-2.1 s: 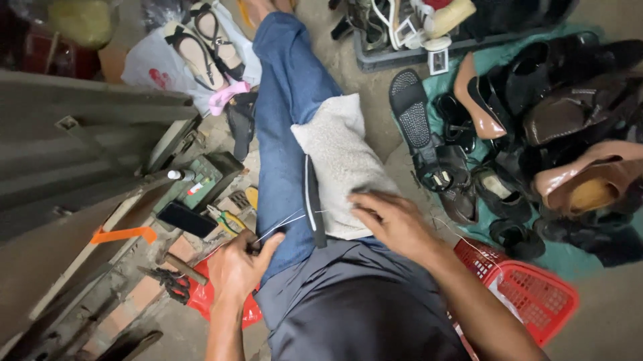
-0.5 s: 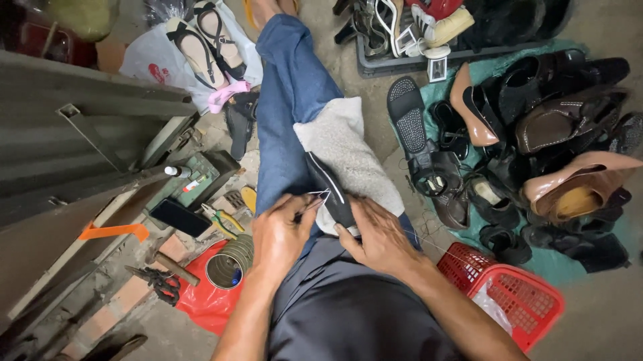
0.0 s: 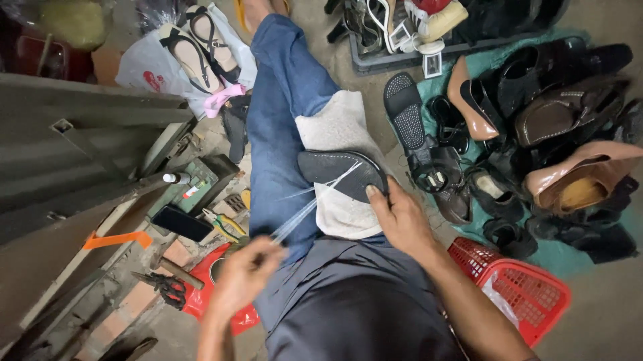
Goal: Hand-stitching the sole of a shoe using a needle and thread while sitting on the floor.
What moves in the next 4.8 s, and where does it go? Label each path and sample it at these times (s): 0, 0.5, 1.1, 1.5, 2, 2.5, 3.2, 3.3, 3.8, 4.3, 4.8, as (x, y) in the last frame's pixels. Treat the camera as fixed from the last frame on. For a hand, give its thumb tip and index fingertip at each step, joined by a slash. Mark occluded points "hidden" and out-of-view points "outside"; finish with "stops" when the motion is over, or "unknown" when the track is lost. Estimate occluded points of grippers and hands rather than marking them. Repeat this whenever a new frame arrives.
black shoe sole: (344, 173) (345, 170) (334, 174) (336, 175) (341, 174) (345, 173) (346, 170) (346, 170) (341, 173) (332, 174) (322, 185)
stitching awl needle: (261, 256) (288, 231) (325, 198) (334, 196) (343, 192) (350, 190) (345, 184) (345, 184) (336, 188) (324, 189) (307, 194)
white thread: (309, 206) (287, 223) (336, 181) (391, 168) (352, 181) (359, 182) (275, 238) (275, 238) (356, 236) (442, 233) (396, 159)
left hand: (274, 261)/(275, 252) (187, 320)/(175, 317) (334, 194)/(333, 189) (339, 196)/(344, 192) (343, 196)/(354, 187) (348, 197)/(357, 192) (344, 202)/(358, 186) (344, 202)/(359, 187) (325, 210)/(344, 196) (319, 199)/(333, 199) (311, 193)/(312, 196)
right hand: (372, 194)/(372, 191) (372, 187)/(368, 188) (358, 203)/(368, 209) (455, 157)/(447, 171) (360, 206)/(368, 186) (359, 191)/(383, 200) (367, 182)/(366, 182) (366, 183)/(366, 182) (351, 190)/(360, 191) (329, 195)/(351, 202) (397, 170)/(403, 171)

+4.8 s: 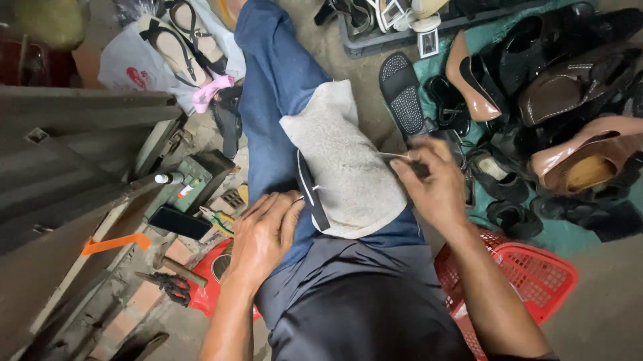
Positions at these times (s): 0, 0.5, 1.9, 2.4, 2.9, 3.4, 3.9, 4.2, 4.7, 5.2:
black shoe sole: (311, 191) (311, 191) (310, 193) (305, 194) (305, 194) (314, 187) (328, 174) (329, 173) (328, 171) (322, 176)
stitching awl needle: (297, 200) (299, 198) (300, 202) (235, 245) (259, 236) (303, 255) (307, 189) (303, 219) (304, 213) (305, 207)
white thread: (390, 155) (320, 186) (326, 196) (273, 215) (294, 210) (312, 207) (315, 176) (326, 187) (292, 216) (288, 206)
left hand: (301, 199)/(304, 201) (301, 197)/(301, 199) (305, 204)/(303, 206) (259, 238)/(242, 257) (281, 223)/(279, 232) (322, 245)/(321, 242) (316, 187)/(310, 177) (318, 218)/(316, 215) (201, 325)/(200, 337) (260, 227)/(251, 211)
right hand: (392, 167)/(399, 167) (338, 193)/(338, 191) (343, 208)/(326, 182) (372, 199)/(378, 197) (357, 204)/(355, 223) (323, 219)/(338, 196) (347, 207)/(357, 203) (348, 205)/(356, 200) (349, 202)/(355, 198) (340, 208)/(364, 209)

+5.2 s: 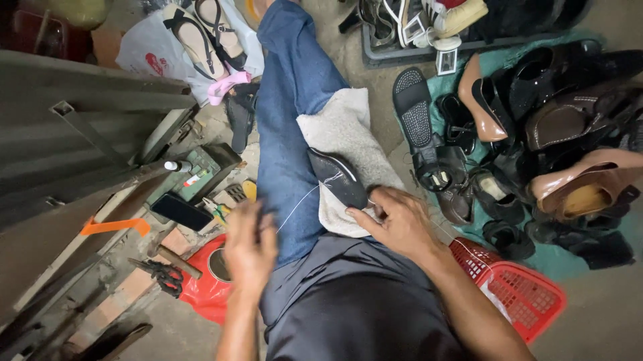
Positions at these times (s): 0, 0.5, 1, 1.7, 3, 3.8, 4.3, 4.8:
black shoe sole: (338, 178) (332, 181) (335, 182) (341, 180) (351, 171) (350, 171) stops
stitching awl needle: (318, 207) (318, 202) (323, 211) (338, 201) (343, 181) (343, 180) (341, 183) (335, 186)
white thread: (298, 205) (386, 177) (334, 188) (346, 187) (276, 224) (276, 224) hidden hidden
left hand: (269, 223)/(262, 206) (325, 206)/(330, 189) (327, 214)/(334, 193) (339, 209)/(347, 189) (343, 200)/(353, 184) (340, 203)/(354, 186) (337, 203)/(356, 186) (329, 204)/(344, 195)
right hand: (352, 211)/(375, 214) (436, 172)/(441, 178) (362, 187)/(350, 160) (355, 215)/(360, 179) (367, 185)/(373, 193) (367, 186)/(371, 189) (363, 187)/(370, 190) (355, 194)/(366, 198)

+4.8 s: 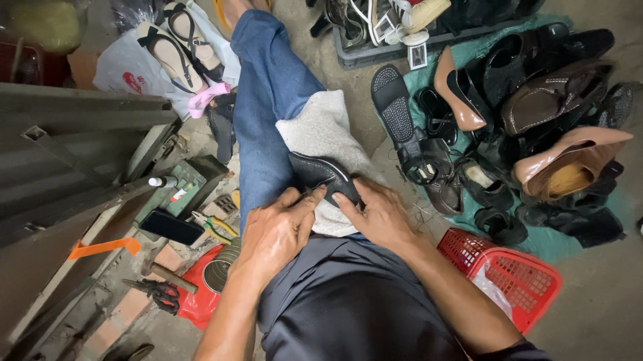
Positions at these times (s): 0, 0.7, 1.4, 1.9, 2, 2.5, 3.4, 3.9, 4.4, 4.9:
black shoe sole: (325, 175) (321, 180) (323, 186) (316, 189) (316, 189) (318, 190) (307, 196) (307, 196) (322, 181) (325, 180)
stitching awl needle: (314, 189) (314, 187) (309, 192) (302, 196) (304, 196) (309, 195) (268, 228) (259, 228) (313, 214) (310, 197)
white thread: hidden hidden (357, 174) (327, 189) (327, 188) (328, 189) (290, 209) (288, 203) (320, 199) (327, 185)
left hand: (310, 207)/(324, 197) (310, 198)/(325, 196) (301, 204)/(310, 191) (299, 207)/(301, 193) (304, 203)/(301, 194) (312, 197)/(308, 206) (284, 223)/(271, 237) (279, 218)/(272, 211) (322, 214)/(320, 231) (318, 187)/(317, 192)
right hand: (336, 194)/(349, 197) (326, 202)/(343, 206) (383, 176)/(386, 173) (342, 203)/(334, 199) (353, 206)/(344, 202) (335, 189)/(324, 182) (358, 220)/(342, 217) (320, 240)/(320, 202) (330, 201)/(337, 187) (334, 197)/(342, 189)

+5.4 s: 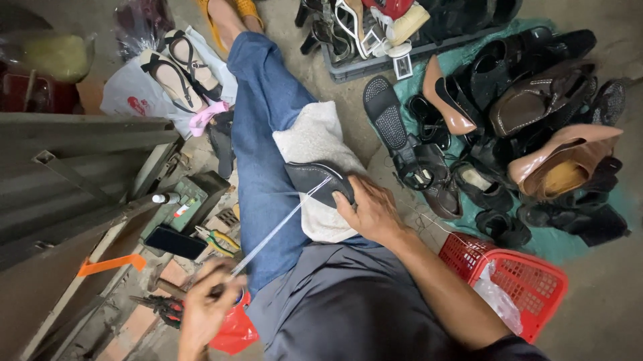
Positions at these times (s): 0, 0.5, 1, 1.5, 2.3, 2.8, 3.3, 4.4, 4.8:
stitching awl needle: (218, 290) (260, 250) (308, 207) (320, 210) (319, 209) (321, 207) (325, 205) (325, 192) (323, 192)
white thread: (281, 225) (298, 210) (321, 189) (345, 178) (327, 190) (330, 188) (265, 247) (260, 246) (260, 246)
right hand: (338, 196)/(346, 190) (330, 195)/(339, 194) (331, 195)/(343, 194) (365, 186)/(367, 183) (347, 190)/(334, 178) (367, 194)/(360, 179) (333, 215)/(357, 208) (342, 194)/(347, 189) (338, 197)/(345, 196)

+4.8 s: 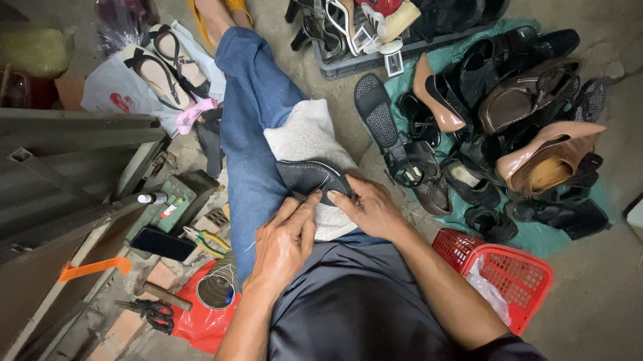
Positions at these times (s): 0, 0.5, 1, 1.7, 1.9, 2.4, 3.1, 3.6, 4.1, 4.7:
black shoe sole: (314, 180) (306, 188) (299, 197) (292, 201) (294, 201) (282, 204) (285, 204) (305, 185) (306, 183) (310, 177)
stitching awl needle: (315, 191) (300, 201) (290, 205) (288, 209) (289, 210) (229, 253) (255, 238) (274, 219) (296, 205) (278, 264)
white thread: (250, 247) (284, 221) (315, 197) (306, 199) (304, 201) (260, 228) (266, 216) (298, 185) (306, 188) (306, 209)
left hand: (310, 213)/(324, 194) (293, 215)/(305, 213) (282, 213)/(291, 217) (293, 207)/(285, 218) (295, 211)/(287, 216) (253, 243)/(231, 267) (269, 230)/(266, 237) (287, 211)/(285, 199) (303, 207)/(305, 217) (292, 265)/(294, 254)
right hand: (331, 195)/(338, 194) (312, 208)/(328, 213) (327, 203)/(329, 194) (333, 198)/(321, 205) (315, 198)/(300, 189) (319, 213)/(311, 208) (293, 244)/(294, 195) (313, 201)/(321, 200) (319, 198)/(326, 196) (327, 190)/(330, 187)

